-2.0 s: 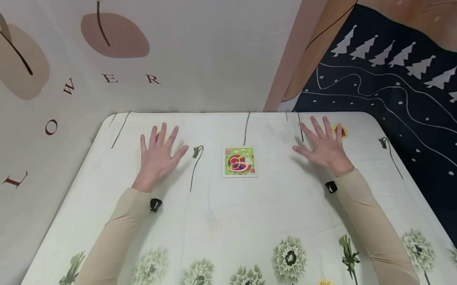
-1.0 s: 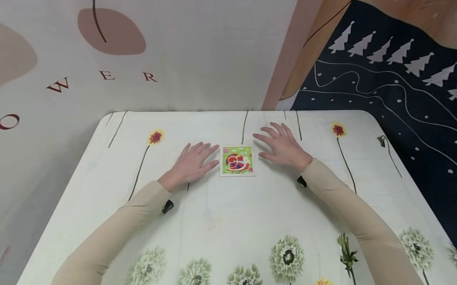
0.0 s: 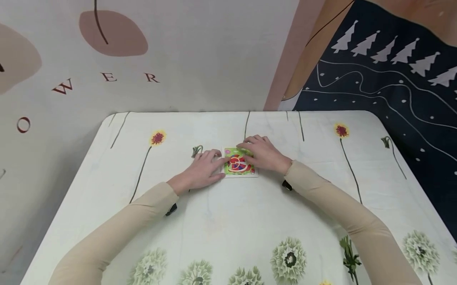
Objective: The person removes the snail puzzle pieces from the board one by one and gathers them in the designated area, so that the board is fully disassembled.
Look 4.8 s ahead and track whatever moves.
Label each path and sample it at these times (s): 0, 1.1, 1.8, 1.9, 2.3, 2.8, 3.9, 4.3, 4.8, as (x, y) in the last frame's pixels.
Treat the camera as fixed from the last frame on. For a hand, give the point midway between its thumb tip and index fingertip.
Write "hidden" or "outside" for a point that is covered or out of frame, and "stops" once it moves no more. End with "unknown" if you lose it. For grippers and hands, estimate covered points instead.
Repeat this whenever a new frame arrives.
green corner puzzle piece with pink mark: (229, 152) (229, 153) (229, 153) (229, 153) (229, 152) (230, 151) (235, 148) (244, 145) (255, 143)
right hand: (234, 153) (222, 151) (222, 151) (222, 151) (224, 150) (223, 150) (228, 145) (237, 142) (249, 140)

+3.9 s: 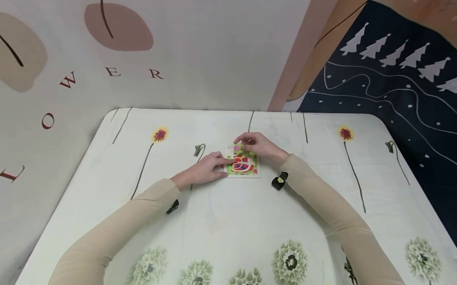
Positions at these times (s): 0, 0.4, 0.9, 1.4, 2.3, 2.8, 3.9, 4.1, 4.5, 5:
green corner puzzle piece with pink mark: (239, 148) (248, 145) (259, 144) (271, 144) (285, 144) stops
left hand: (224, 169) (225, 169) (225, 169) (225, 169) (225, 169) (225, 169) (226, 168) (228, 167) (235, 168) (233, 167)
right hand: (232, 145) (241, 142) (253, 140) (264, 140) (280, 139) (280, 139) (281, 136) (279, 137) (272, 138) (254, 142)

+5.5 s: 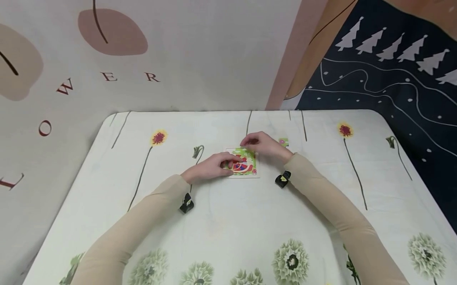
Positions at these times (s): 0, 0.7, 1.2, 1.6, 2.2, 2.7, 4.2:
green edge puzzle piece: (241, 152) (241, 152) (241, 152) (241, 152) (241, 151) (241, 152) (276, 153)
left hand: (231, 168) (231, 167) (231, 167) (232, 167) (232, 168) (232, 167) (240, 163)
right hand: (237, 146) (233, 150) (234, 152) (235, 152) (236, 151) (235, 151) (271, 147)

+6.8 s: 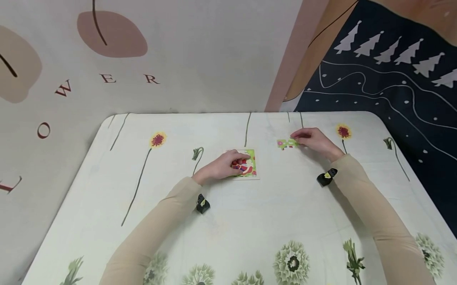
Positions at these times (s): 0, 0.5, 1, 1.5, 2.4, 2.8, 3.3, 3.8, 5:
light green corner puzzle piece: (250, 154) (250, 154) (250, 154) (250, 154) (250, 154) (250, 155) (250, 155) (251, 155) (271, 149)
right hand: (287, 138) (287, 136) (289, 137) (273, 144) (243, 150) (242, 155) (242, 154) (245, 152) (265, 144)

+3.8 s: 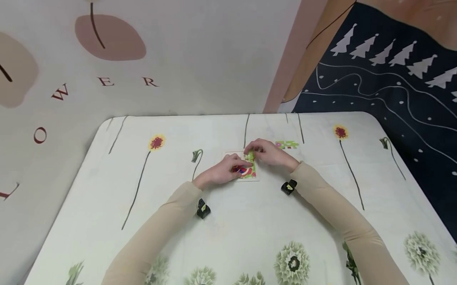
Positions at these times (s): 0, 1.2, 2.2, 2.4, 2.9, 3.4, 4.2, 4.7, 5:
light green corner puzzle piece: (250, 157) (270, 150) (299, 144) (302, 143) stops
left hand: (240, 170) (240, 170) (240, 171) (240, 170) (240, 170) (240, 170) (223, 165) (220, 167) (226, 169)
right hand: (244, 153) (264, 145) (295, 138) (297, 138) (296, 139) (296, 140) (296, 139) (285, 142) (277, 146)

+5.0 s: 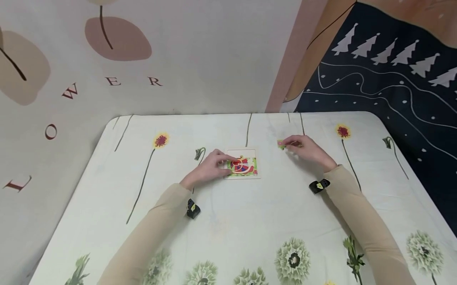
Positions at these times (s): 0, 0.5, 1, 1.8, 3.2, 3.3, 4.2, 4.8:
puzzle piece with snail head: (251, 162) (251, 162) (251, 162) (251, 161) (251, 160) (252, 160) (264, 156) (280, 151)
right hand: (279, 145) (265, 155) (252, 159) (249, 161) (249, 157) (249, 157) (263, 151) (279, 148)

